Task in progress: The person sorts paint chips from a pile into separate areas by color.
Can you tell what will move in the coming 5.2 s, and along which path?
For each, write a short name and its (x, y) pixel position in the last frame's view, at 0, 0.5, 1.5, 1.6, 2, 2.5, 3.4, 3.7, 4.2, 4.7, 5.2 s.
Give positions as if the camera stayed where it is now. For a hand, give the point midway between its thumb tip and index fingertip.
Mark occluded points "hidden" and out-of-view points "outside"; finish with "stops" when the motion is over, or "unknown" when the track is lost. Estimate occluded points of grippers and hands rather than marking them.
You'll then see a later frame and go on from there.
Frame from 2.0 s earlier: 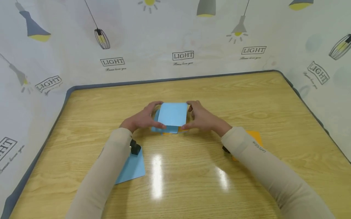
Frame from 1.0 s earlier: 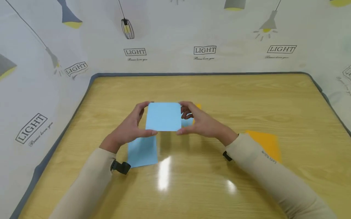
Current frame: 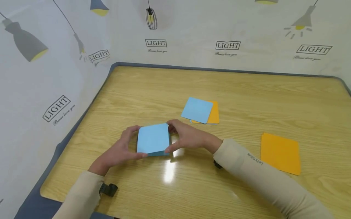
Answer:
light blue square paint chip: (154, 139) (156, 142) (162, 145) stops
left hand: (145, 139) (148, 141) (169, 120) (175, 116) (190, 108) (193, 107) (192, 109) stops
right hand: (166, 135) (168, 139) (188, 121) (192, 117) (208, 110) (212, 113) (209, 113) stops

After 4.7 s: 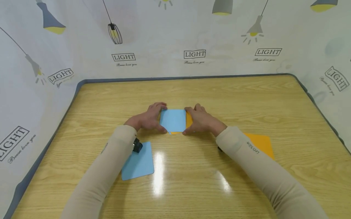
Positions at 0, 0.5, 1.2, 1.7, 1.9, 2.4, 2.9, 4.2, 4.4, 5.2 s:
light blue square paint chip: (173, 120) (174, 121) (174, 120) (174, 118) (174, 118) (170, 117) (169, 117) (131, 150) (129, 155) (134, 159)
left hand: (168, 119) (168, 119) (168, 118) (167, 117) (166, 117) (162, 117) (161, 117) (125, 149) (124, 154) (128, 158)
right hand: (184, 120) (184, 120) (185, 119) (185, 118) (185, 117) (181, 116) (181, 116) (149, 145) (146, 149) (149, 155)

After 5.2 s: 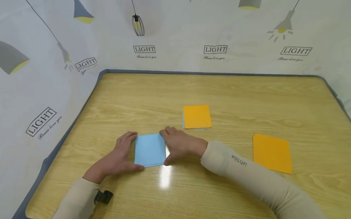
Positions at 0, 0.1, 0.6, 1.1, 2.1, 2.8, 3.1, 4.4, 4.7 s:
light blue square paint chip: (150, 150) (151, 150) (158, 153) stops
left hand: (144, 148) (143, 148) (146, 144) (167, 129) (187, 116) stops
right hand: (163, 147) (163, 147) (166, 144) (183, 127) (209, 115) (207, 115) (206, 116) (205, 121) (205, 121)

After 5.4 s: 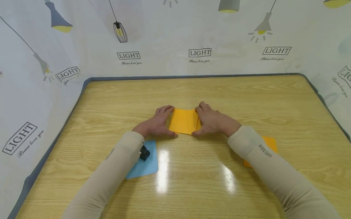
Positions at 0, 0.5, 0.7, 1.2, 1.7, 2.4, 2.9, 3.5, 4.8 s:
orange square paint chip: (184, 121) (184, 122) (184, 122) (184, 123) (184, 119) (206, 115) (249, 127) (273, 149) (268, 154)
left hand: (176, 120) (176, 120) (177, 120) (177, 121) (176, 118) (194, 113) (231, 124) (254, 146) (245, 131)
right hand: (194, 121) (194, 122) (194, 122) (194, 123) (194, 120) (217, 116) (260, 127) (281, 147) (274, 145)

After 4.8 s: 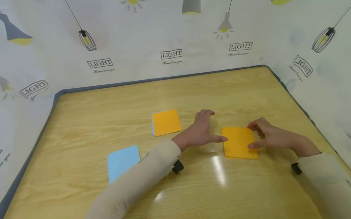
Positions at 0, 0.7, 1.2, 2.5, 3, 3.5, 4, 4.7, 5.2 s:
orange square paint chip: (240, 142) (224, 152) stops
left hand: (218, 124) (161, 111) (156, 121) (157, 124) (159, 124) stops
right hand: (245, 134) (188, 115) (175, 118) (175, 119) (177, 121) (177, 121) stops

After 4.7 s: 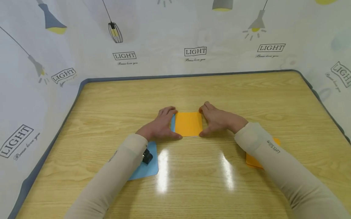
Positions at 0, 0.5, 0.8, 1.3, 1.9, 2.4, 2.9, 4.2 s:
orange square paint chip: (189, 123) (187, 123) (186, 124) (187, 124) (186, 123) (186, 123) (185, 121) (242, 120)
left hand: (180, 123) (179, 122) (178, 122) (178, 122) (178, 121) (178, 122) (178, 120) (229, 118)
right hand: (199, 122) (198, 122) (198, 123) (196, 123) (196, 122) (196, 124) (196, 121) (256, 120)

